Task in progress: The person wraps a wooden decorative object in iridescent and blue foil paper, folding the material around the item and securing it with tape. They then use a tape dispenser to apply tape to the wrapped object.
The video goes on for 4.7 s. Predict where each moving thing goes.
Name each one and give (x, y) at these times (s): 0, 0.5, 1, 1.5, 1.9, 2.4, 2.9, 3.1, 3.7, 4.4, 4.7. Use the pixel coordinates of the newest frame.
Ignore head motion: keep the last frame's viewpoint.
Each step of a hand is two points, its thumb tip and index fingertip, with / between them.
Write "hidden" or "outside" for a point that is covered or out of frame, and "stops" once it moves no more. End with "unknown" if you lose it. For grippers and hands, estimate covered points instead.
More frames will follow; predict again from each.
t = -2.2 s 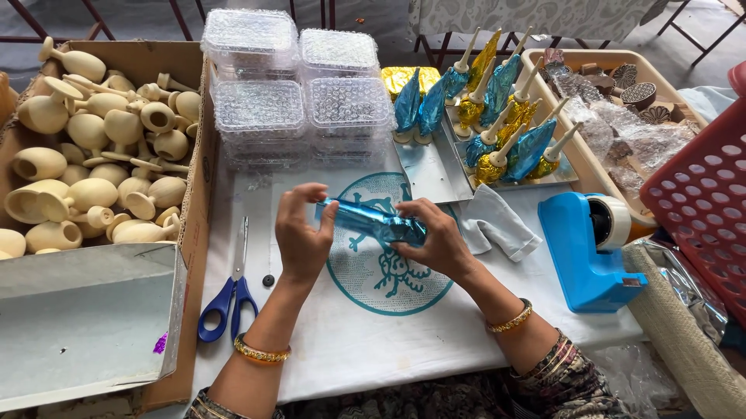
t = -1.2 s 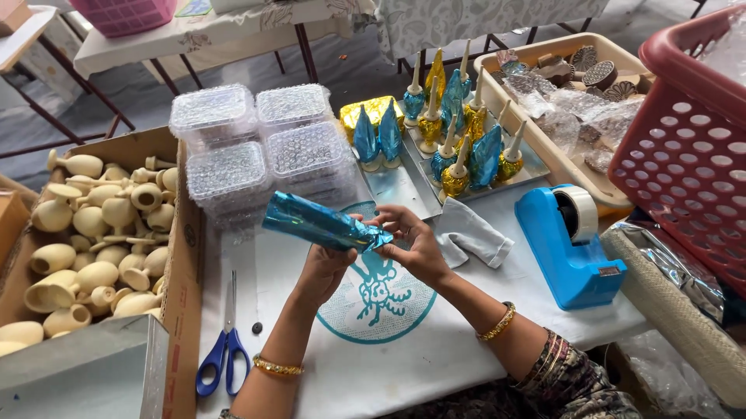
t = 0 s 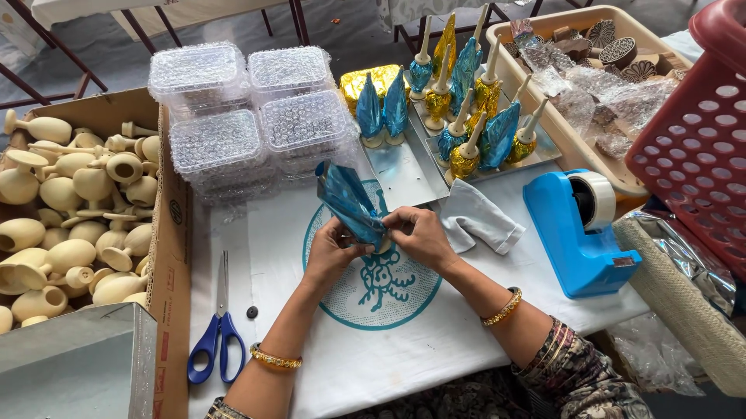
wooden ornament wrapped in blue foil: (353, 208) (354, 203) (356, 202) (354, 203) (348, 199) (358, 201) (373, 199) (372, 197) (359, 203) (374, 219) (367, 223)
left hand: (374, 250)/(365, 231) (378, 248)/(368, 228) (374, 250)/(368, 229) (373, 251)/(369, 231) (371, 248)/(367, 226) (368, 247)/(369, 228) (370, 241)/(370, 220) (367, 237)/(365, 212) (368, 235)/(369, 232) (357, 252)/(364, 233) (359, 259)/(360, 204)
right hand: (390, 232)/(383, 224) (389, 230)/(382, 223) (385, 235)/(384, 225) (385, 235)/(384, 230) (383, 241)/(380, 227) (388, 235)/(381, 225) (385, 239)/(380, 236) (387, 234)/(380, 233) (382, 236)/(379, 233) (391, 238)/(383, 227) (407, 227)/(397, 189)

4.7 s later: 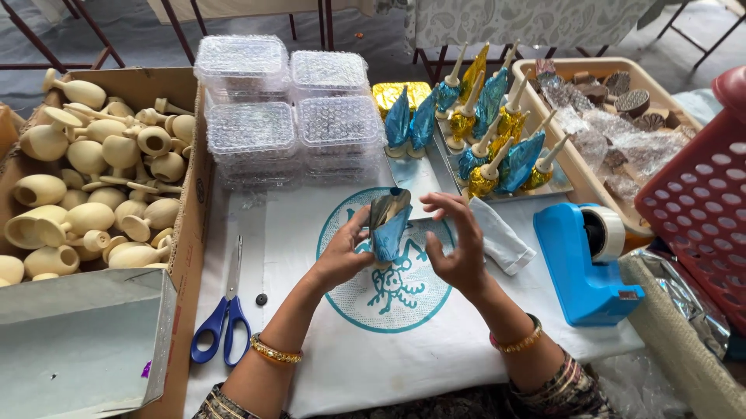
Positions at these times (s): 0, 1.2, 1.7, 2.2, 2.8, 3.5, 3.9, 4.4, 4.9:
wooden ornament wrapped in blue foil: (388, 226) (385, 235) (385, 233) (394, 238) (396, 241) (387, 238) (382, 234) (383, 238) (378, 240)
left hand: (377, 259)/(383, 207) (375, 222)/(375, 191) (368, 261)/(373, 251) (373, 252)/(379, 248) (373, 248)/(377, 245) (377, 263)/(381, 222) (390, 269)/(382, 230) (368, 262)/(382, 220) (380, 236)/(381, 227)
right hand: (431, 233)/(429, 195) (408, 219)/(415, 179) (397, 263)/(393, 253) (397, 254)/(396, 252) (393, 250)/(398, 248) (397, 247)/(404, 245) (392, 248)/(395, 244) (397, 251)/(393, 237) (387, 272)/(383, 245)

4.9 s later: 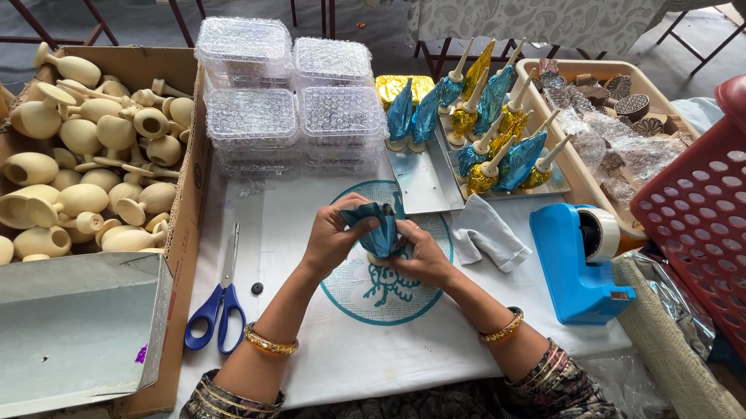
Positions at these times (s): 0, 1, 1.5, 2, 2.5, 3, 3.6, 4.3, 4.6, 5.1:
wooden ornament wrapped in blue foil: (378, 230) (379, 222) (383, 212) (393, 213) (384, 216) (380, 225) (386, 221) (399, 214) (403, 211) (397, 214)
left hand: (381, 226)/(382, 217) (373, 218)/(365, 179) (379, 251)/(380, 237) (380, 244)/(374, 214) (387, 256)/(381, 223) (388, 266)/(381, 239) (387, 266)/(377, 245) (387, 264)/(379, 240) (375, 252)/(374, 241) (372, 249)/(375, 241)
right hand: (385, 263)/(382, 236) (376, 262)/(382, 236) (384, 251)/(394, 220) (401, 243)/(400, 218) (413, 234)/(429, 184) (382, 224)/(393, 217) (396, 202)/(401, 201) (394, 240)/(429, 188) (392, 253)/(398, 229) (394, 248)/(399, 211)

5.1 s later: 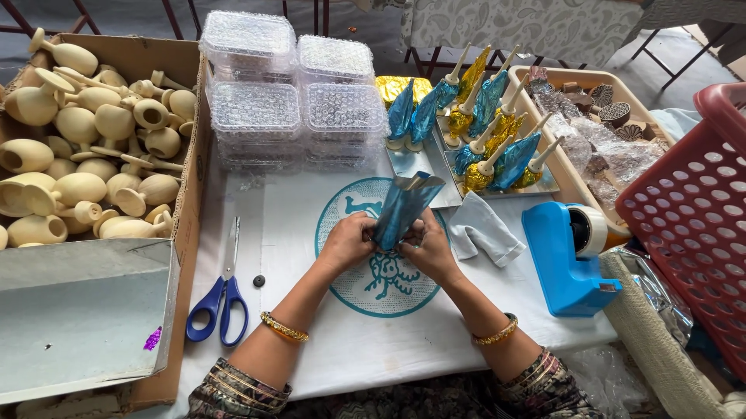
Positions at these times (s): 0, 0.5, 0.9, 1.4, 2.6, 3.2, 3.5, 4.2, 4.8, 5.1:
left hand: (377, 246)/(380, 238) (371, 243)/(377, 242) (372, 247)/(373, 244) (371, 248)/(374, 244) (379, 253)/(384, 200) (374, 236)/(377, 235) (378, 236)/(385, 231) (371, 244)/(391, 206) (377, 236)/(379, 226) (372, 238)/(374, 235)
right hand: (398, 244)/(404, 208) (418, 230)/(418, 198) (398, 205)/(422, 173) (404, 189)/(406, 177) (408, 192)/(409, 189) stops

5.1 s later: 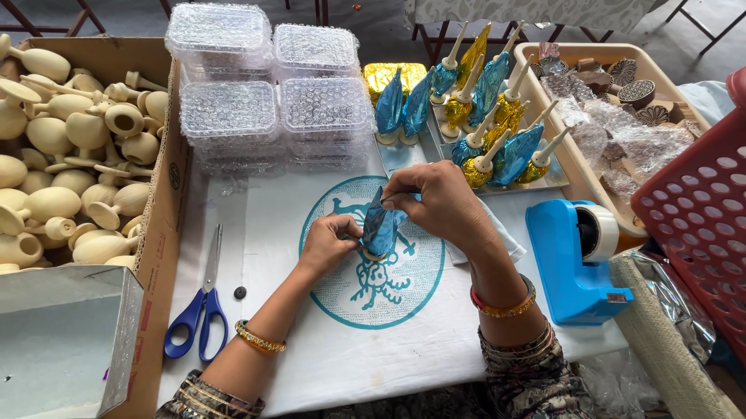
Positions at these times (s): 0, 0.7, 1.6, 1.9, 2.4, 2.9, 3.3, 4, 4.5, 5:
wooden ornament wrapped in blue foil: (380, 226) (383, 226) (381, 228) (387, 228) (389, 228) (392, 228) (393, 228) (389, 228) (387, 225) (403, 217)
left hand: (358, 242)/(361, 239) (361, 238)/(362, 236) (370, 242)/(368, 240) (375, 243)/(370, 242) (371, 275)/(375, 250) (382, 254)/(374, 251) (378, 249)/(375, 245) (377, 252)/(374, 249) (377, 253)/(374, 248) (379, 250)/(378, 244)
right hand: (388, 203)/(387, 198) (390, 202)/(387, 196) (389, 203)/(386, 197) (391, 204)/(388, 197) (397, 199)/(394, 195) (399, 200)/(396, 194) (400, 200)/(397, 195) (397, 203)/(393, 197) (394, 203)/(389, 186) (408, 264)/(412, 234)

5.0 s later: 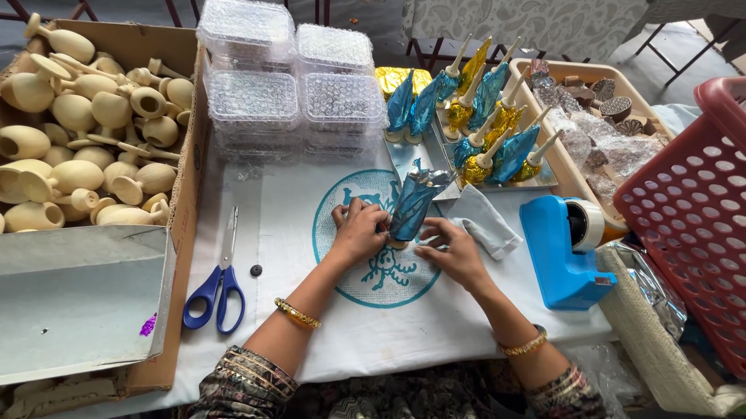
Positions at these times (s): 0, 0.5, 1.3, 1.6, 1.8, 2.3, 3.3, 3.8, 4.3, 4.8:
left hand: (390, 236)/(389, 231) (384, 233)/(386, 234) (388, 236)/(388, 235) (373, 213)/(380, 213) (398, 208)/(404, 188) (411, 213)/(401, 182) (422, 193)/(420, 178) (423, 180)/(414, 136) (422, 178)/(424, 166) (418, 177)/(422, 161)
right hand: (418, 249)/(422, 221) (402, 237)/(406, 227) (400, 238)/(409, 212) (424, 230)/(432, 187) (416, 222)/(439, 176) (426, 216)/(431, 165) (423, 189)/(428, 173) (421, 188)/(427, 168) (428, 183)/(436, 167) (425, 182)/(434, 158)

